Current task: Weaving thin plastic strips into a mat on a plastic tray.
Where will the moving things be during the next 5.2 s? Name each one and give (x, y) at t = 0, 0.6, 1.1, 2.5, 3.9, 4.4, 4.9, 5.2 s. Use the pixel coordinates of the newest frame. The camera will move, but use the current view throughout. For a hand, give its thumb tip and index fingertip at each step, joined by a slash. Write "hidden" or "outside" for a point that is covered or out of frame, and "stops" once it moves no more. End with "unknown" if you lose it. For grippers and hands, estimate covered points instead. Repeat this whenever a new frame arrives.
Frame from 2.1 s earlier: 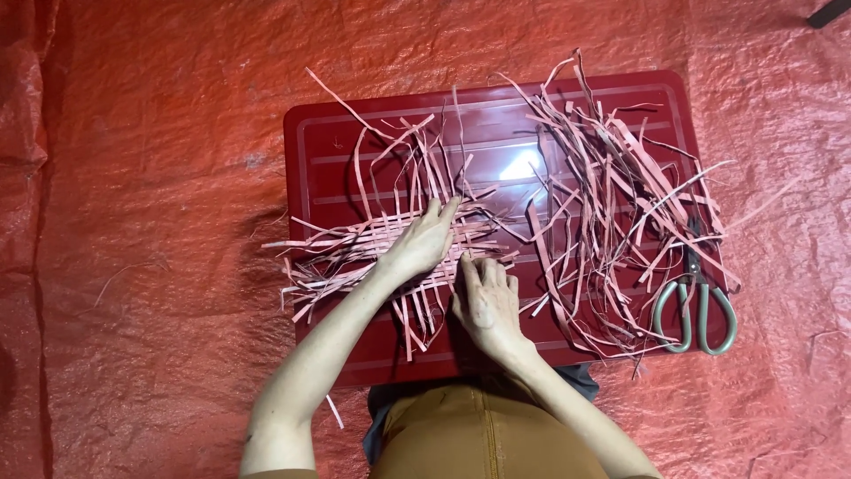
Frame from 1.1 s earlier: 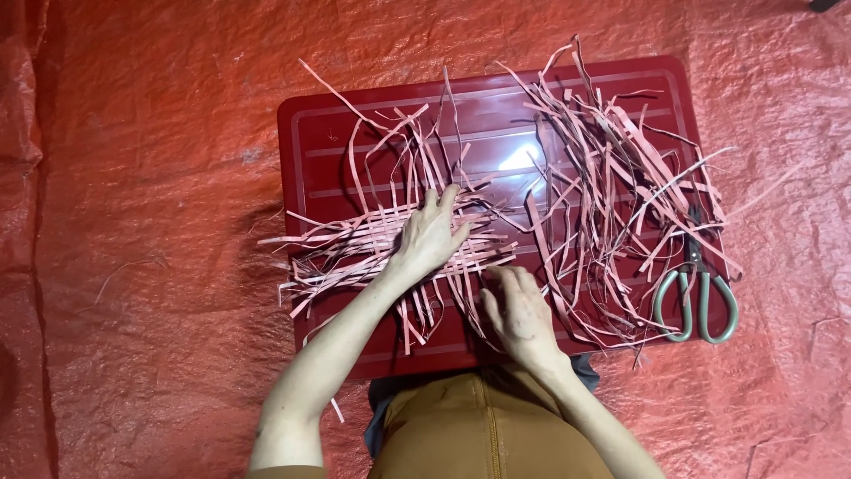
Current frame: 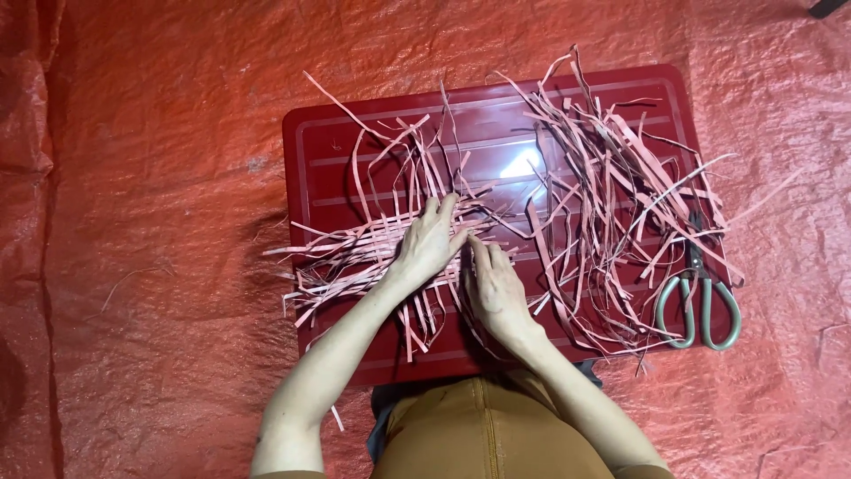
long pink plastic strip: hidden hidden hidden hidden hidden (367, 293) (400, 245) (400, 243)
left hand: (465, 236)/(459, 202) (458, 239)/(456, 201) (462, 237)/(458, 203) (464, 240)/(458, 204) (457, 233)/(449, 192) (402, 241)/(433, 224) (383, 255)/(386, 216) (383, 261)/(388, 223)
right hand: (470, 274)/(471, 239) (467, 237)/(464, 219) (475, 245)/(466, 221) (481, 250)/(465, 204) (476, 249)/(468, 199) (427, 256)/(421, 227) (407, 258)/(419, 217) (407, 258)/(419, 216)

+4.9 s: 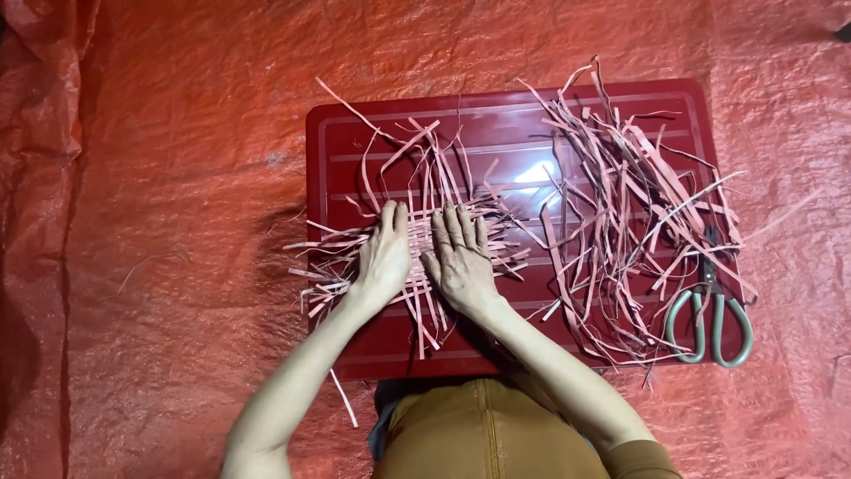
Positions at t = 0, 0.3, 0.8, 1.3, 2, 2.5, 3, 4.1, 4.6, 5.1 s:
long pink plastic strip: (415, 242) (415, 240) (417, 243) (492, 250) (452, 255) (291, 299) (328, 238) (338, 230) (351, 227) (373, 216)
left hand: (398, 251)/(404, 213) (397, 257)/(404, 220) (398, 255)/(406, 222) (403, 263)/(438, 247) (297, 279)/(318, 276) (399, 259)/(415, 246) (428, 214)/(434, 209) (418, 199)/(420, 189) (420, 194)/(435, 188) (417, 197)/(438, 179)
right hand: (422, 255)/(435, 215) (421, 255)/(435, 215) (422, 255)/(436, 214) (478, 268)/(474, 200) (560, 229)/(545, 242) (451, 221)/(428, 232) (421, 261)/(440, 218) stops

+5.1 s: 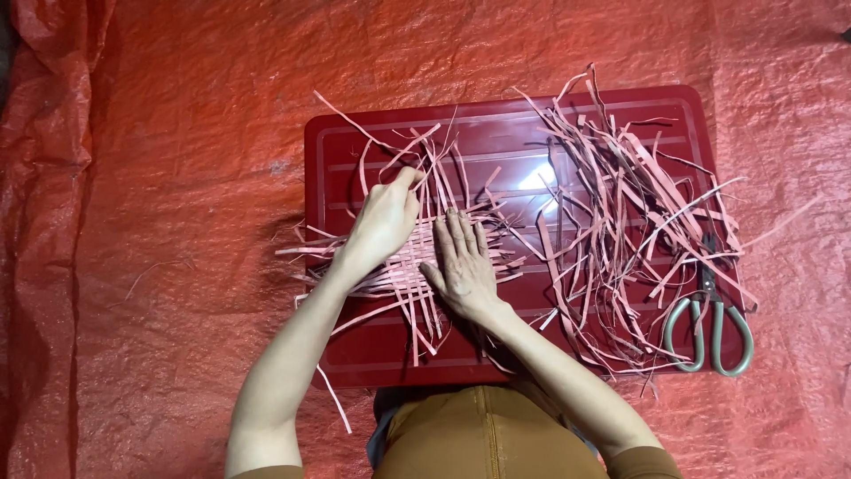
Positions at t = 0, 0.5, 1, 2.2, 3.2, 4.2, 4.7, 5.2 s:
long pink plastic strip: (366, 224) (427, 247) (496, 334) (589, 295) (572, 303) (655, 229) (491, 219) (363, 164)
left hand: (408, 205)/(430, 187) (424, 257)/(453, 230) (466, 355)/(503, 328) (495, 361)/(506, 344) (448, 365)/(444, 313) (448, 310)/(431, 271) (374, 279)/(372, 246) (235, 191)/(249, 195)
right hand: (420, 266)/(437, 221) (503, 244)/(489, 230) (521, 318)/(510, 297) (688, 242)/(673, 241) (505, 348)/(494, 331) (596, 210)/(591, 200) (423, 260)/(402, 247) (517, 187)/(500, 177)

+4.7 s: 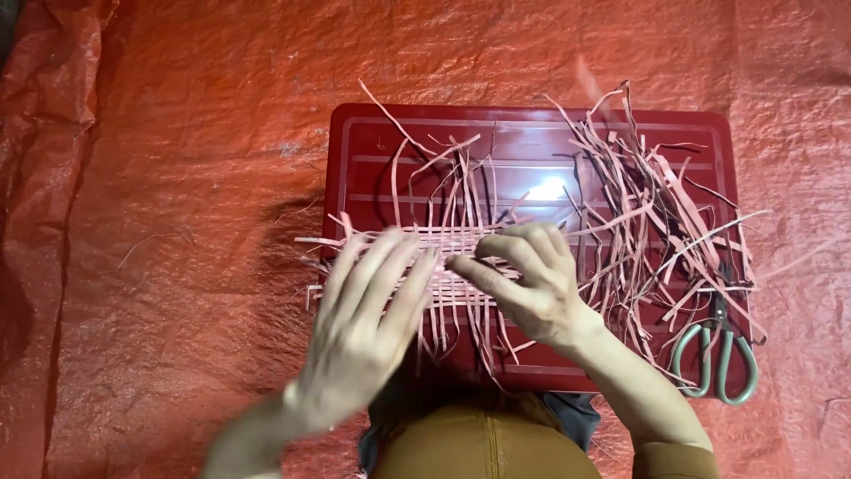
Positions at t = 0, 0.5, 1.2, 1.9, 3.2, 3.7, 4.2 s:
long pink plastic strip: (552, 237) (419, 165) (324, 202) (337, 202) (408, 168) (404, 146) (405, 151)
left hand: (424, 284)/(431, 253) (282, 177)/(296, 183) (431, 191)/(438, 189) (451, 203)/(450, 206) (510, 203)/(504, 203) (499, 209)/(501, 201) (498, 200)/(487, 200)
right hand: (474, 270)/(456, 255) (574, 205)/(559, 194) (521, 192)/(522, 153) (466, 264)/(467, 240) stops

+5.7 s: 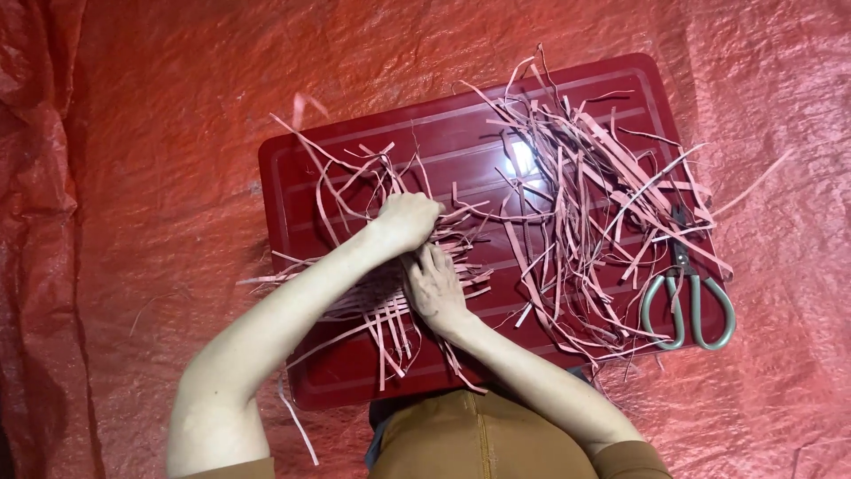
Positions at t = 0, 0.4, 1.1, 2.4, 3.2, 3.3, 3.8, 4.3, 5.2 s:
long pink plastic strip: (332, 186) (337, 161) (325, 162) (287, 142) (347, 132) (345, 131) (320, 179) (351, 146) (339, 148)
left hand: (428, 214)/(432, 218) (424, 204)/(426, 212) (411, 194)/(416, 202) (380, 198)/(383, 202) (412, 223)/(417, 225) (411, 223)/(413, 217) (409, 230)/(412, 215) (402, 229)/(412, 210) (400, 227)/(409, 208)
right hand: (408, 280)/(410, 264) (405, 278)/(408, 263) (401, 274)/(398, 250) (404, 275)/(400, 249) (402, 274)/(402, 246) (402, 272)/(404, 244) stops

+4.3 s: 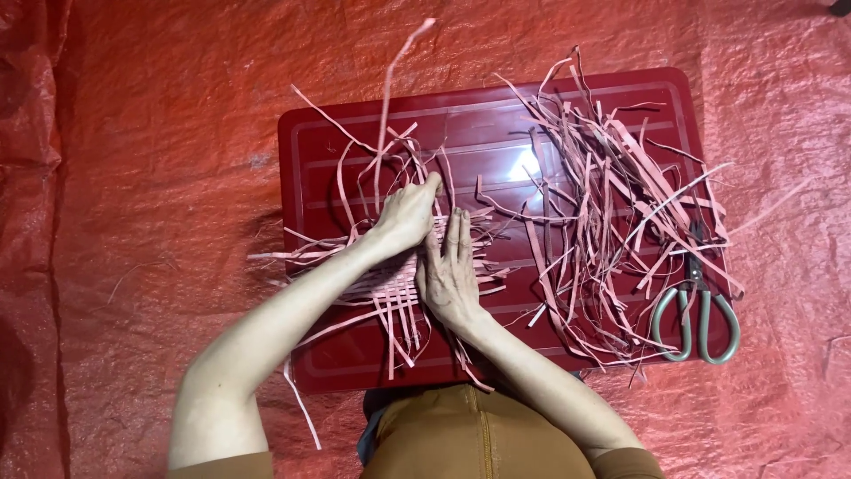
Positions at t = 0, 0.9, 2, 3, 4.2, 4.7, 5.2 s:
long pink plastic strip: (383, 126) (372, 126) (557, 181) (498, 220) (513, 209) (497, 179) (501, 205)
left hand: (425, 217)/(437, 199) (425, 215)/(435, 196) (428, 219)/(427, 212) (429, 191)/(437, 183) (433, 199)/(445, 191) (434, 184)/(428, 153) (420, 202)/(411, 187)

